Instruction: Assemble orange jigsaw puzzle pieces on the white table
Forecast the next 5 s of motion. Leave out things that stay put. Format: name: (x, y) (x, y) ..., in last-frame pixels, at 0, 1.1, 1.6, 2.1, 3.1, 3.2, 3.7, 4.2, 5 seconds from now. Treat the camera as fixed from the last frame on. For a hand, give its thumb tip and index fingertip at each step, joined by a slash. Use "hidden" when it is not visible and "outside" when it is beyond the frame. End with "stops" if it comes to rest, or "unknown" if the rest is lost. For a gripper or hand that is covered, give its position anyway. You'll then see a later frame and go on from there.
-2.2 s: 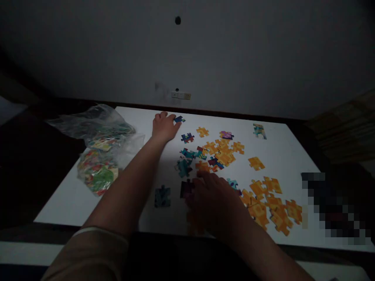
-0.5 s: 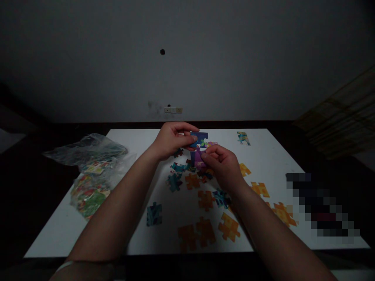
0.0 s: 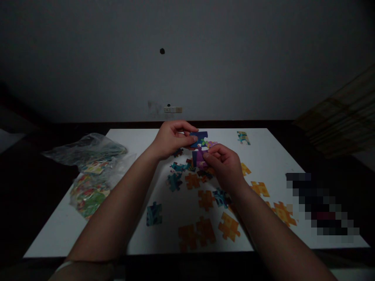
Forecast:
dark blue corner puzzle piece: (199, 139) (192, 134) (165, 138) (168, 138) stops
purple edge puzzle piece: (200, 158) (208, 153) (200, 160) (195, 159) (204, 150) (204, 156) (186, 170) (194, 159) (182, 204)
left hand: (201, 141)/(196, 133) (193, 136)/(188, 128) (165, 138)/(165, 136) (165, 137)/(169, 135) (165, 137)/(168, 135) (166, 137)/(169, 135) (166, 137)/(169, 135) (166, 138)/(169, 135) (168, 141)/(169, 136)
right hand: (202, 154)/(207, 157) (209, 148)/(215, 152) (200, 154)/(201, 151) (197, 156)/(200, 154) (208, 150)/(212, 144) (203, 155)/(203, 149) (190, 171)/(190, 169) (195, 158)/(200, 159) (184, 201)/(185, 201)

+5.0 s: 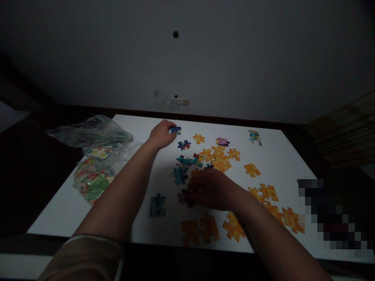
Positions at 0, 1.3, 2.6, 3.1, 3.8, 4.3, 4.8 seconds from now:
teal, red and yellow puzzle piece: (197, 159) (197, 159) (202, 175) (161, 175) hidden hidden (172, 174)
left hand: (174, 133)/(176, 127) (190, 145)/(190, 138) (197, 173)/(196, 172) (162, 167)/(163, 165) (176, 183)/(181, 175) (221, 167)/(220, 159) (211, 152)/(211, 146)
right hand: (189, 195)/(190, 196) (253, 211)/(249, 213) (264, 226)/(265, 232) stops

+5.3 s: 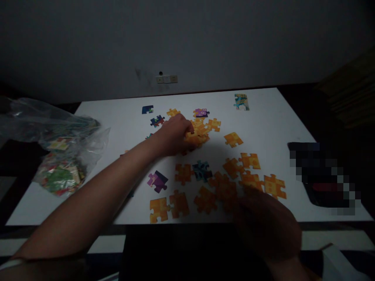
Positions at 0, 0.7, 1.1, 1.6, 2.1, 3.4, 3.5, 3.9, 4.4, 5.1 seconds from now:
orange puzzle piece: hidden (198, 133) (212, 120) (199, 131) (224, 116) (226, 122) stops
left hand: (193, 144)/(191, 136) (168, 128)/(172, 124) (174, 137)/(179, 135) (172, 134)/(178, 133) (172, 134)/(178, 133) (174, 132)/(177, 132) (173, 127)/(175, 126) (193, 212)/(203, 197) (196, 221)/(202, 203) (169, 224)/(172, 211)
right hand: (240, 200)/(237, 210) (200, 140)/(198, 144) (220, 121)/(213, 118) (210, 125)/(206, 129) (226, 114)/(224, 114) (323, 102)/(298, 94) (357, 139)/(327, 124) (258, 216)/(255, 205) (246, 221)/(245, 213) (237, 231)/(234, 223)

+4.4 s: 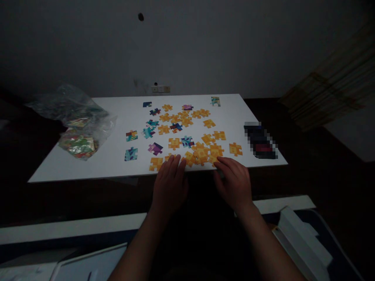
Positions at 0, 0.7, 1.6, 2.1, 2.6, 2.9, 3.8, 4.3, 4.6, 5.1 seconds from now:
orange edge puzzle piece: (170, 160) (170, 160) (170, 160) (170, 159) (175, 172) (168, 186) (178, 149) (178, 150) (178, 147) (171, 144)
left hand: (183, 176)/(187, 160) (163, 181)/(166, 166) (162, 183)/(160, 165) (160, 184)/(158, 169) (159, 190)/(162, 185) (171, 188)/(174, 188) (185, 153)/(177, 148) (184, 154)/(177, 150) (183, 150)/(175, 147) (176, 147)/(170, 145)
right hand: (216, 171)/(215, 164) (210, 176)/(207, 168) (192, 180)/(185, 166) (176, 179)/(171, 166) (183, 184)/(175, 182) (181, 193)/(175, 195) (232, 170)/(228, 164) (222, 172)/(219, 165) (228, 170)/(225, 166) (227, 173)/(225, 167)

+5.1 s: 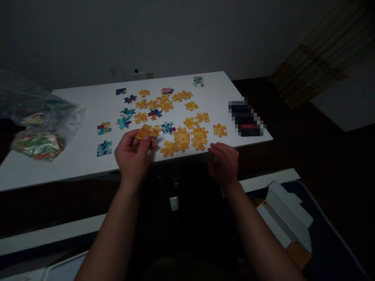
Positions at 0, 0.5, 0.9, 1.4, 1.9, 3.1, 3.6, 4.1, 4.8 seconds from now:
orange edge puzzle piece: (146, 133) (145, 137) (148, 141) (149, 144) (151, 144) (159, 143) (160, 143) (160, 144) (156, 140)
orange puzzle piece: (199, 143) (199, 143) (199, 143) (197, 142) (211, 126) hidden hidden hidden hidden
small stack of orange puzzle pieces: (182, 139) (182, 139) (182, 139) (182, 139) (182, 139) (186, 131) (197, 122) (207, 113) (209, 118)
left hand: (150, 135)/(144, 133) (150, 138)/(144, 134) (153, 142)/(147, 138) (154, 143)/(148, 139) (155, 143)/(151, 139) (157, 146)/(154, 140) (157, 146)/(154, 140) (157, 146)/(154, 141) (150, 142)/(151, 132)
right hand: (212, 157)/(208, 151) (211, 161)/(207, 150) (212, 159)/(208, 150) (198, 151)/(201, 141) (216, 125)/(211, 123) (187, 133)/(190, 128) unknown

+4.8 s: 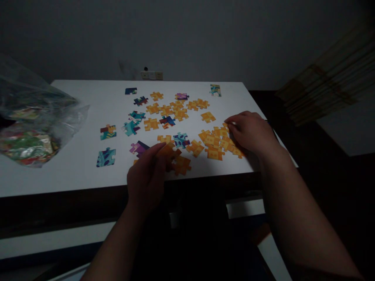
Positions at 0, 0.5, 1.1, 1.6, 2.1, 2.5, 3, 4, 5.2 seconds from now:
orange edge puzzle piece: (168, 153) (168, 153) (112, 145) (113, 147) (117, 147) (118, 146) (115, 147) (103, 152) (118, 154)
orange puzzle piece: hidden (195, 148) (187, 152) (199, 151) (205, 155) (211, 159) (214, 160) hidden (230, 147)
left hand: (163, 157)/(164, 145) (159, 154)/(163, 141) (110, 148)/(108, 138) (120, 152)/(108, 147) (127, 153)/(113, 147) (126, 152)/(114, 147) (126, 149)/(115, 145) (115, 151)/(107, 149) (131, 154)/(118, 147)
right hand: (230, 124)/(226, 123) (201, 151)/(195, 150) (190, 154)/(186, 153) (203, 150)/(199, 152) unknown

